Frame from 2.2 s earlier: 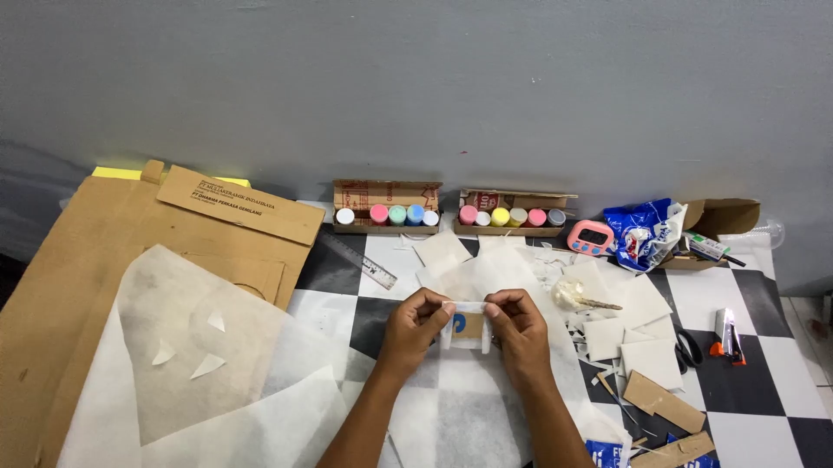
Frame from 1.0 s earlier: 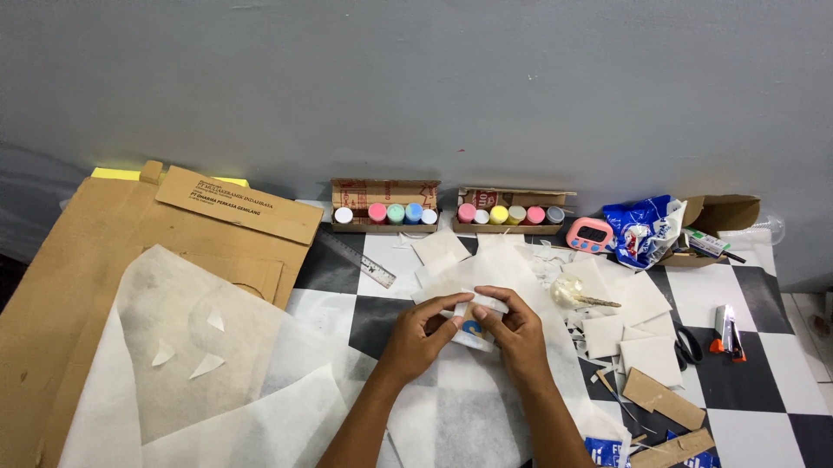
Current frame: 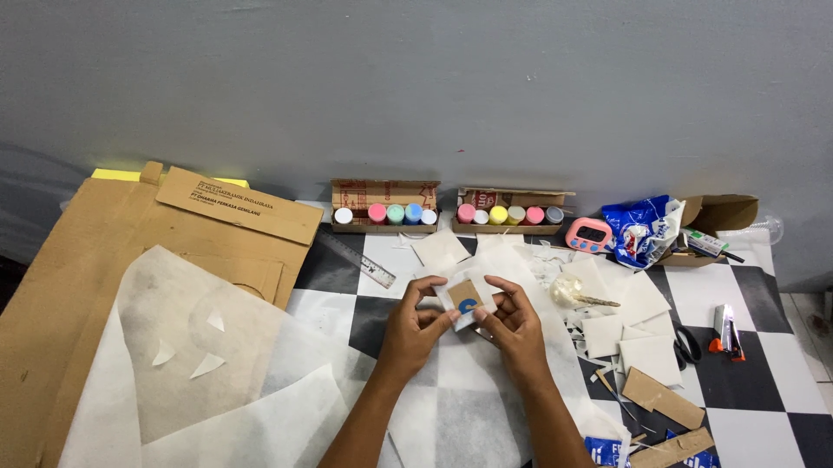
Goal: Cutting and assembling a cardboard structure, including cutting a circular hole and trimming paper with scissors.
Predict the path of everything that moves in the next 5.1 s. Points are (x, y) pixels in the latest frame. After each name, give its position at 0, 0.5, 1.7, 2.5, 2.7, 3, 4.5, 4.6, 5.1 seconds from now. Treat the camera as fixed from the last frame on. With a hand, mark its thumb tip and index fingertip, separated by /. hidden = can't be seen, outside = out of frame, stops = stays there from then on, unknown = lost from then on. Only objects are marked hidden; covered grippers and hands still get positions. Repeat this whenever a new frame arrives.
small cardboard square wrapped in white paper: (466, 298) (461, 303) (460, 320) (468, 353) (468, 357) (466, 360) (463, 309) (462, 310) (455, 312)
left hand: (458, 313)/(445, 281) (464, 320)/(458, 293) (469, 337)/(475, 334) (460, 337)/(471, 370) (464, 339)/(471, 372) (466, 345)/(471, 374) (460, 314)/(469, 303) (459, 313)/(468, 303) (451, 317)/(461, 307)
right hand: (476, 312)/(486, 279) (476, 310)/(479, 293) (475, 320)/(470, 310) (474, 327)/(466, 328) (470, 333)/(463, 335) (468, 339)/(462, 343) (478, 307)/(486, 305) (475, 310)/(487, 308) (476, 313)/(480, 314)

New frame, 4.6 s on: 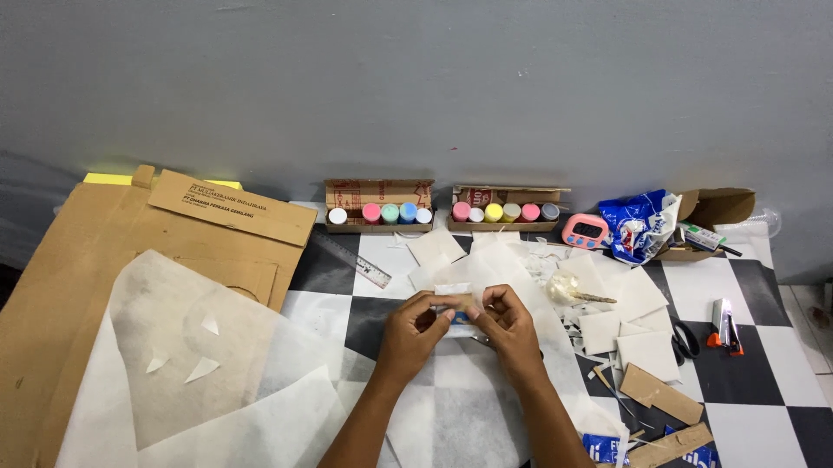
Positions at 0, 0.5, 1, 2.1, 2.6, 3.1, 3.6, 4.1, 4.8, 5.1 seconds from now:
small cardboard square wrapped in white paper: (456, 309) (449, 312) (447, 315) (443, 318) (439, 318) stops
black-handled scissors: hidden hidden hidden hidden hidden hidden hidden (491, 345) (507, 358) (515, 359)
right hand: (469, 309)/(481, 307) (469, 313)/(474, 313) (464, 318)/(471, 317) (463, 315)/(467, 306) (465, 314)/(463, 309) (460, 318)/(462, 310) (466, 315)/(463, 310) (489, 303)/(482, 293) (526, 382)/(515, 347) (530, 382)/(521, 358)

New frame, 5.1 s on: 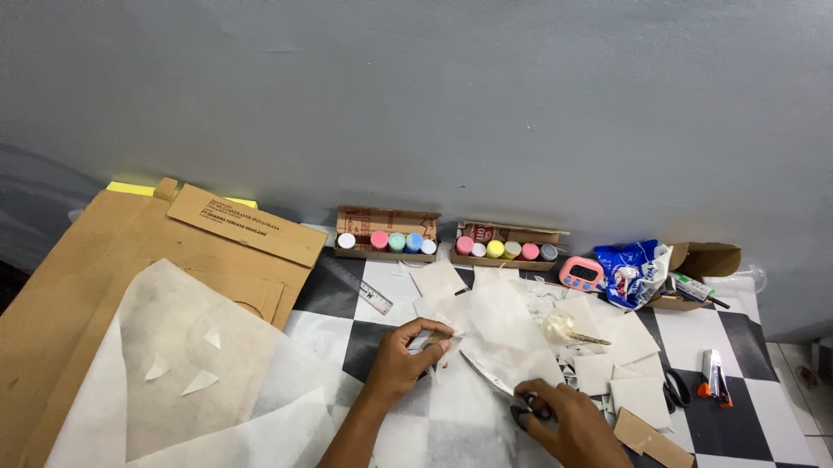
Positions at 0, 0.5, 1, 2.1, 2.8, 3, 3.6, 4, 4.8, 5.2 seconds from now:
small cardboard square wrapped in white paper: (433, 344) (435, 349) (435, 351) (437, 356) (438, 356) (438, 357) (436, 348) (439, 352) (448, 339) (444, 330)
black-handled scissors: (510, 395) (526, 367) (515, 363) (510, 362) (510, 363) (507, 364) (510, 345) (484, 330) (506, 325) (498, 338)
left hand: (450, 343)/(453, 337) (451, 351)/(456, 343) (453, 355)/(455, 348) (453, 362)/(459, 346) (452, 361)/(458, 344) (452, 364)/(459, 345) (450, 350)/(454, 332) (453, 351)/(458, 334) (447, 342)/(455, 329) (438, 330)/(446, 320)
right hand: (524, 420)/(515, 395) (543, 397)/(530, 359) (540, 386)/(524, 356) (540, 385)/(518, 354) (539, 379)/(517, 354) (535, 385)/(514, 355) (507, 375)/(508, 336) (462, 356)/(472, 330) (476, 347)/(488, 326) (460, 360)/(480, 325)

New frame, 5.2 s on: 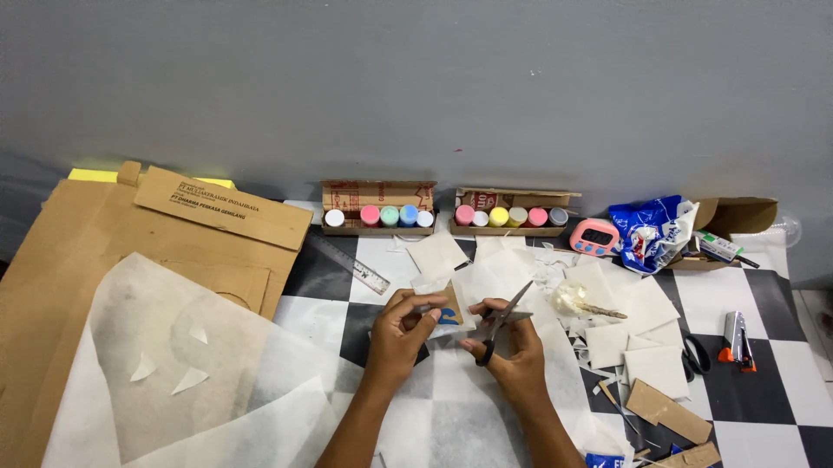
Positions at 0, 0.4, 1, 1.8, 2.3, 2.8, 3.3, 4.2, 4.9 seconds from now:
black-handled scissors: (502, 319) (500, 320) (486, 322) (492, 310) (487, 317) (476, 304) (476, 304) (476, 304) (485, 321)
left hand: (437, 312)/(446, 300) (437, 314)/(454, 302) (433, 323)/(465, 303) (441, 317)/(451, 301) (444, 327)/(452, 298) (453, 332)/(460, 303) (454, 335)/(464, 319) (455, 337)/(460, 322) (452, 333)/(456, 319)
right hand: (462, 343)/(484, 304) (461, 343)/(479, 304) (461, 345)/(477, 306) (495, 345)/(494, 331) (494, 354)/(476, 333) (460, 341)/(468, 328) (462, 340)/(466, 330) (468, 340)/(468, 331) (496, 354)/(503, 329)

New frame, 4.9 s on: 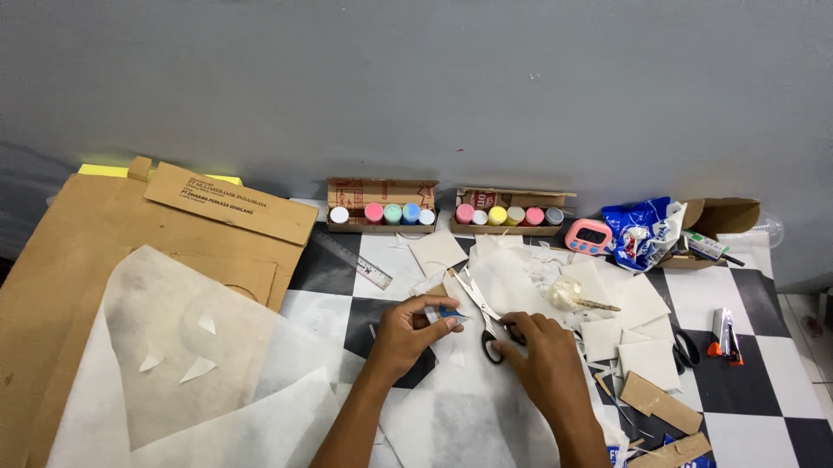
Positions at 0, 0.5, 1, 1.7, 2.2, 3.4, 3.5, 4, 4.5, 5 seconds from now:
black-handled scissors: (485, 312) (502, 318) (513, 326) (504, 325) (505, 325) (505, 354) (502, 352) (501, 336) stops
left hand: (455, 321)/(458, 308) (447, 313)/(451, 300) (448, 315)/(451, 297) (452, 327)/(450, 297) (451, 328)/(451, 298) (448, 315)/(452, 298) (448, 314)/(451, 299) (449, 317)/(449, 321) stops
right hand: (496, 345)/(503, 321) (511, 335)/(501, 318) (528, 363)/(521, 321) (538, 341)/(519, 314) (535, 336)/(524, 315) (518, 361)/(516, 347) (513, 364)/(513, 350) (496, 320)/(495, 335) (504, 306)/(496, 327) (489, 319)/(479, 310)

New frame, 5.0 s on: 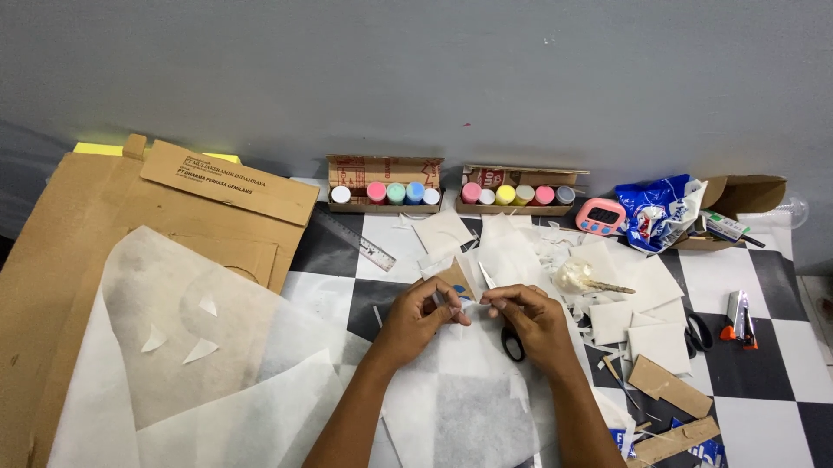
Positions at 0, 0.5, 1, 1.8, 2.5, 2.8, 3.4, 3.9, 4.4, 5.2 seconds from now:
small cardboard square wrapped in white paper: (453, 282) (455, 283) (453, 284) (468, 303) (473, 307) (473, 310) (489, 309) (484, 303) (475, 292) (475, 292)
left hand: (456, 305)/(458, 307) (456, 305)/(457, 304) (456, 305)/(457, 304) (468, 326)/(465, 282) (464, 306)/(468, 279) (465, 311)/(470, 281) (474, 318)/(483, 311) (472, 321)/(484, 313) (465, 305)/(474, 299) (462, 304)/(473, 298)
right hand: (495, 302)/(484, 293) (504, 299)/(490, 287) (507, 295)/(497, 315) (490, 304)/(484, 296) (518, 288)/(501, 302) (497, 300)/(488, 303) (501, 298)/(495, 288) (501, 303)/(505, 277) (546, 286)/(534, 287) (619, 277)/(622, 275)

